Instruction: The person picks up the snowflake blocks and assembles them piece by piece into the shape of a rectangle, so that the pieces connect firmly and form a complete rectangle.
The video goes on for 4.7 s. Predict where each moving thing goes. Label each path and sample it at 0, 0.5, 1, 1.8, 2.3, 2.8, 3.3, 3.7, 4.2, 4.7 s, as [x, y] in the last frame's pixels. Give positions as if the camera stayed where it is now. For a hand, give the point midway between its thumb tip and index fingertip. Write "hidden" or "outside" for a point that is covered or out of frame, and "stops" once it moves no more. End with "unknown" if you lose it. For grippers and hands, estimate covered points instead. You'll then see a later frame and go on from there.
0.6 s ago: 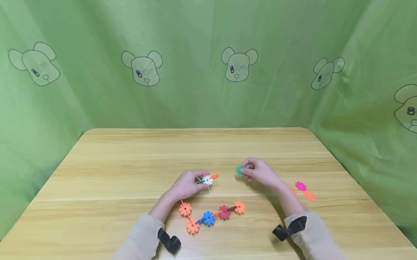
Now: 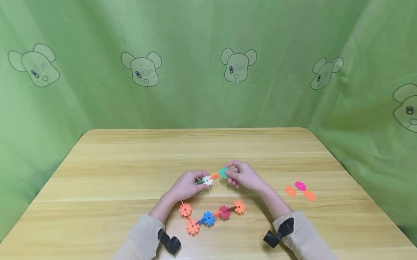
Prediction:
multicolored snowflake block assembly: [186, 209] [186, 210] [187, 211] [189, 215] [194, 226] [194, 227] [196, 227] [198, 225] [201, 222] [205, 221]
green snowflake block: [224, 173] [222, 173] [222, 174] [217, 173] [210, 174] [207, 174] [204, 172] [202, 171] stops
left hand: [220, 179] [220, 179] [220, 179] [220, 176] [218, 173] [217, 173] [214, 172] [212, 171] stops
right hand: [234, 170] [232, 170] [231, 172] [229, 171] [224, 173] [236, 168] [265, 169] [288, 173] [298, 184] [296, 189]

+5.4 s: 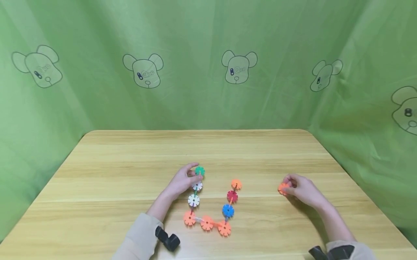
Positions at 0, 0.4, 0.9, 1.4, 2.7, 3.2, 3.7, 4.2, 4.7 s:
multicolored snowflake block assembly: [207, 223] [211, 223] [217, 222] [217, 223] [217, 224] stops
orange snowflake block: [283, 189] [266, 180] [238, 172] [221, 168] [210, 172] stops
right hand: [290, 185] [272, 177] [248, 171] [231, 167] [222, 173] [221, 174] [220, 174] [228, 173] [258, 168]

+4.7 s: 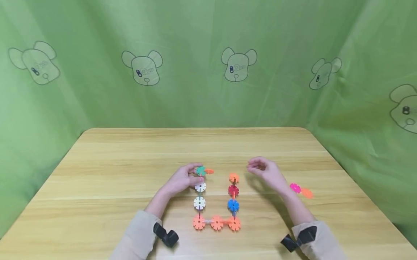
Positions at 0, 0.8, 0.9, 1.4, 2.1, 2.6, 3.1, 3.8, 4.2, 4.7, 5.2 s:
pink snowflake block: [295, 188] [295, 188] [295, 188] [295, 187] [286, 183] [262, 171] [238, 165] [219, 169] [217, 170] stops
right hand: [257, 166] [301, 174] [301, 177] [301, 187] [291, 180] [269, 169] [247, 165] [229, 167] stops

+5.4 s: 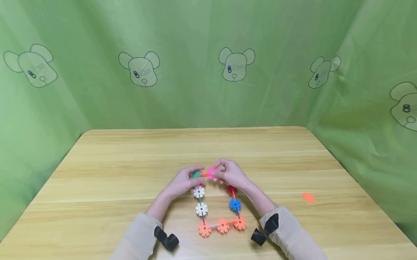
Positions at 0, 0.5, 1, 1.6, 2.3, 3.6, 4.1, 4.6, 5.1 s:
multicolored snowflake block assembly: [223, 226] [217, 230] [215, 228] [213, 228] stops
orange snowflake block: [309, 198] [309, 198] [309, 198] [309, 198] [309, 198] [297, 193] [264, 181] [237, 170] [220, 171]
right hand: [223, 171] [220, 173] [236, 164] [281, 166] [314, 187] [304, 191] [273, 178] [246, 169] [231, 170]

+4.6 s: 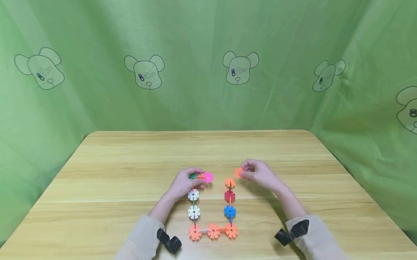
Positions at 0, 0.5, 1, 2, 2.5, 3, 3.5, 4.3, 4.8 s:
orange snowflake block: [240, 173] [223, 173] [217, 176] stops
right hand: [250, 172] [234, 173] [229, 176] [227, 178] [229, 174] [237, 179] [234, 178] [235, 174] [234, 174]

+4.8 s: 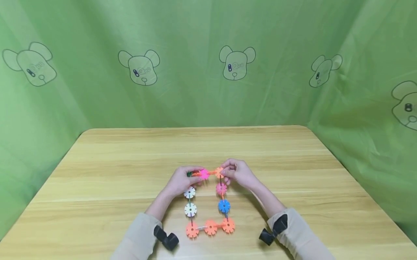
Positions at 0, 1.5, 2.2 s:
multicolored snowflake block assembly: [210, 227] [215, 206] [226, 181]
green snowflake block: [190, 174] [179, 167] hidden
orange snowflake block: [195, 174] [185, 165] [181, 163]
pink snowflake block: [204, 174] [192, 163] [187, 160]
orange snowflake block: [212, 173] [198, 159] [191, 155]
left hand: [214, 173] [202, 162] [196, 160]
right hand: [231, 170] [231, 179] [236, 165]

